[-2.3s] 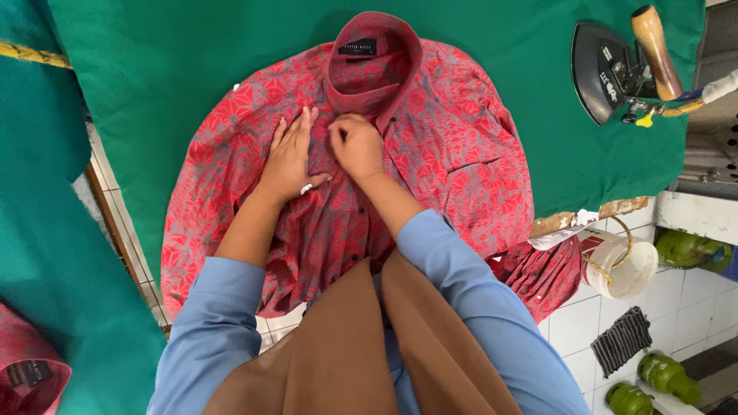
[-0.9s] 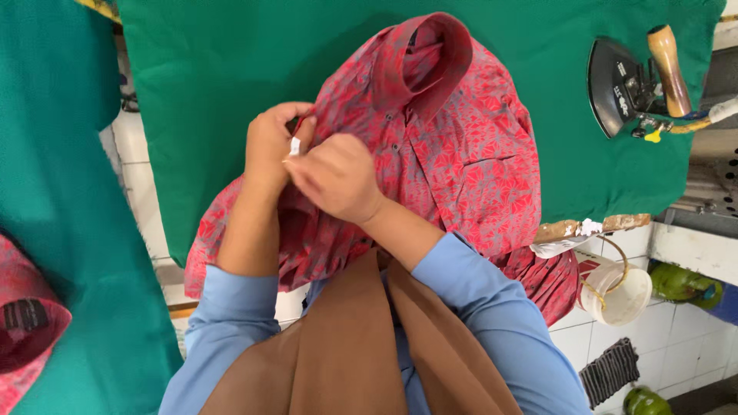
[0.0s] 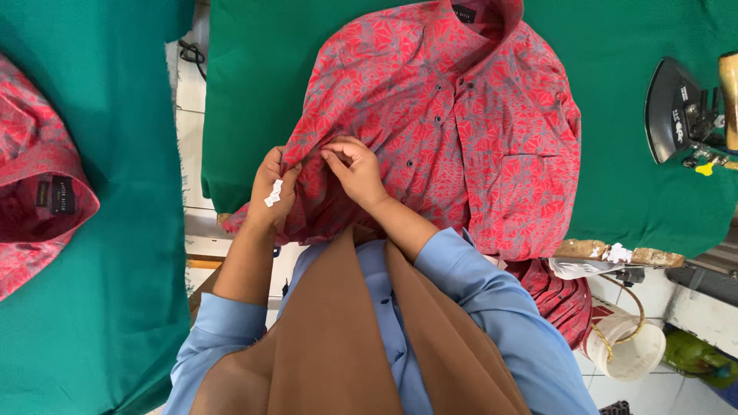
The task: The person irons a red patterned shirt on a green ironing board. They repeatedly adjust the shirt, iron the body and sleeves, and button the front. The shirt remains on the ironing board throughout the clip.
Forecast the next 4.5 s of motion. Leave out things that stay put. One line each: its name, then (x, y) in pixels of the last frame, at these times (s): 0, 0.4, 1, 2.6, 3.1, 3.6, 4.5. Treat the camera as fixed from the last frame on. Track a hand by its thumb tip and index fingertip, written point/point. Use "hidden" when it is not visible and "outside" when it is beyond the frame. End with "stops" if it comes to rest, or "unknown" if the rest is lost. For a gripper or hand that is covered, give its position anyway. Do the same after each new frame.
red patterned long-sleeved shirt: (421, 138) (433, 143) (392, 169) outside (652, 73) (534, 48) (448, 113)
left hand: (301, 163)/(303, 151) (303, 163)/(289, 140) (194, 155)/(173, 131) (651, 152)/(659, 137) (386, 36)/outside unknown
right hand: (326, 154)/(325, 150) (313, 201)/(311, 197) (524, 221)/(520, 212) unknown

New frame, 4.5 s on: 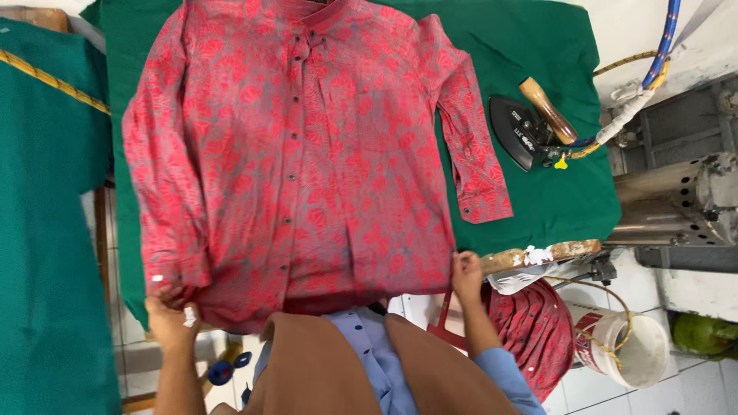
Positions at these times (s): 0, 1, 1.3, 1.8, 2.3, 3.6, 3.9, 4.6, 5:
red patterned long-sleeved shirt: (306, 161) (298, 165) (294, 173) (294, 173) (289, 153) (292, 191) stops
black steam iron with wooden handle: (526, 129) (505, 117) (493, 138) (368, 223) (362, 149) (338, 204) (352, 228) (378, 246) (495, 161)
left hand: (196, 290)/(173, 276) (324, 284)/(320, 289) (260, 293)/(257, 291) (194, 239)/(204, 244) (230, 224)/(209, 213) (265, 347)/(258, 347) (330, 291)/(324, 284) (309, 208)/(303, 198) (305, 215)/(300, 216)
right hand: (452, 247)/(457, 250) (517, 111)/(537, 83) (495, 130)/(504, 130) (373, 222)/(369, 214) (373, 135)/(373, 127) (346, 201)/(340, 180) (358, 221)/(355, 207) (398, 242)/(382, 211) (508, 148)/(513, 139)

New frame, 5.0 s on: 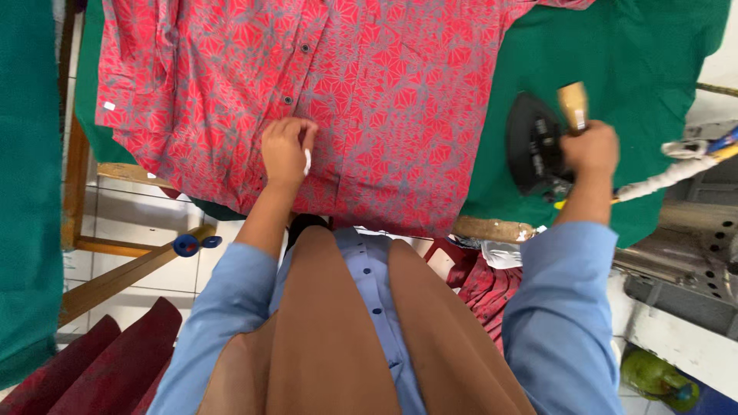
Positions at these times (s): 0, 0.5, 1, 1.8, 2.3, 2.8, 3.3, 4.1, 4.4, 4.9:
red patterned long-sleeved shirt: (311, 86) (311, 86) (331, 112) (334, 119) (331, 118) (335, 112) (331, 93) (335, 95) (334, 97) (352, 110)
black steam iron with wooden handle: (545, 144) (566, 132) stops
left hand: (313, 132)/(307, 131) (267, 197)/(265, 187) (341, 169)/(335, 167) (341, 172)/(341, 169) (337, 162)/(334, 166) (339, 165)/(336, 170) (329, 134)/(325, 126) (315, 132)/(316, 135) (232, 116)/(204, 105) (350, 159)/(346, 146)
right hand: (567, 134)/(577, 126) (423, 149)/(430, 144) (362, 175)/(356, 169) (353, 175)/(351, 167) (346, 169)/(348, 165) (343, 181)/(349, 170) (345, 134)/(351, 129) (367, 135)/(358, 134) (438, 166)/(449, 163) (367, 161)/(385, 150)

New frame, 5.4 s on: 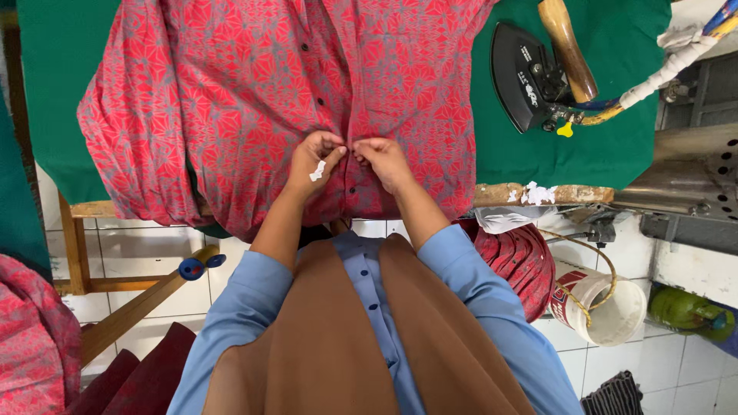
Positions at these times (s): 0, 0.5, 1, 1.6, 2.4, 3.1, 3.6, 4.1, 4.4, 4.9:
red patterned long-sleeved shirt: (311, 104) (315, 93) (319, 77) (319, 78) (323, 107) (324, 109) (293, 125) (125, 106) (146, 84) (173, 80)
black steam iron with wooden handle: (532, 76) (532, 76) (532, 76) (532, 76) (532, 76) (532, 76) (532, 76) (532, 76) (512, 68) (567, 11)
left hand: (346, 147)/(342, 143) (325, 124)/(321, 117) (338, 103)/(334, 101) (302, 97)/(296, 90) (329, 141)/(326, 133) (337, 124)/(333, 125) (138, 103)/(118, 89) (241, 146)/(234, 145) (340, 70)/(334, 73) (401, 53)/(383, 48)
right hand: (355, 141)/(350, 142) (346, 129)/(354, 125) (342, 96)/(338, 95) (390, 92)/(386, 89) (337, 139)/(345, 135) (325, 134)/(332, 128) (405, 117)/(409, 119) (504, 69)/(517, 52) (532, 42)/(552, 48) outside

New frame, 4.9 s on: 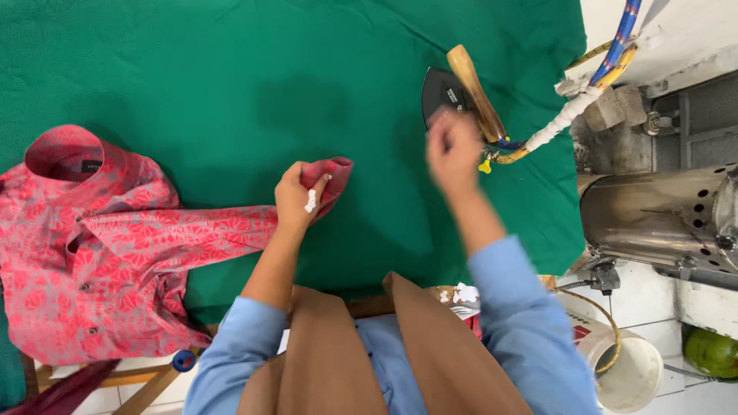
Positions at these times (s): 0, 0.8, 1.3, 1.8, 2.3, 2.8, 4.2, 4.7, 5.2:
red patterned long-sleeved shirt: (110, 254) (93, 276) (101, 266) (93, 278) (111, 267) (115, 275) (143, 303) (117, 292) (94, 285)
left hand: (330, 175)/(313, 172) (301, 254)/(287, 254) (331, 239)/(328, 217) (305, 263)/(311, 251) (302, 253)/(305, 244) (313, 257)/(325, 240) (296, 319)/(298, 315) (317, 297)/(317, 280) (313, 285)/(304, 275)
right hand: (436, 123)/(438, 125) (387, 236)/(382, 236) (433, 283)/(449, 267) (329, 264)/(330, 253) (433, 254)/(429, 254) (381, 294)/(412, 266) (310, 335)/(310, 325) (332, 293)/(331, 291) (326, 283)/(327, 281)

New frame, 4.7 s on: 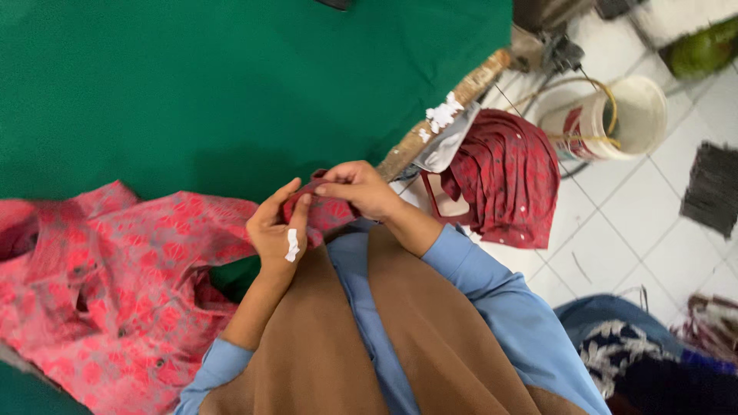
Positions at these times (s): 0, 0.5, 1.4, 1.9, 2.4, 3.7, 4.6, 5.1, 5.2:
red patterned long-sleeved shirt: (121, 288) (101, 298) (87, 302) (89, 288) (135, 268) (143, 268) (173, 244) (119, 258) (104, 255)
left hand: (306, 196)/(295, 181) (295, 188)/(281, 186) (274, 195)/(263, 184) (291, 174)/(284, 174) (273, 214)/(257, 204) (226, 238)/(229, 240) (71, 191)/(51, 208) unknown
right hand: (320, 188)/(318, 188) (306, 181)/(307, 180) (295, 160)/(292, 178) (314, 156)/(324, 165) (377, 25)/(353, 34) outside/(387, 10) (443, 65)/(440, 71) outside (382, 6)/(372, 23)

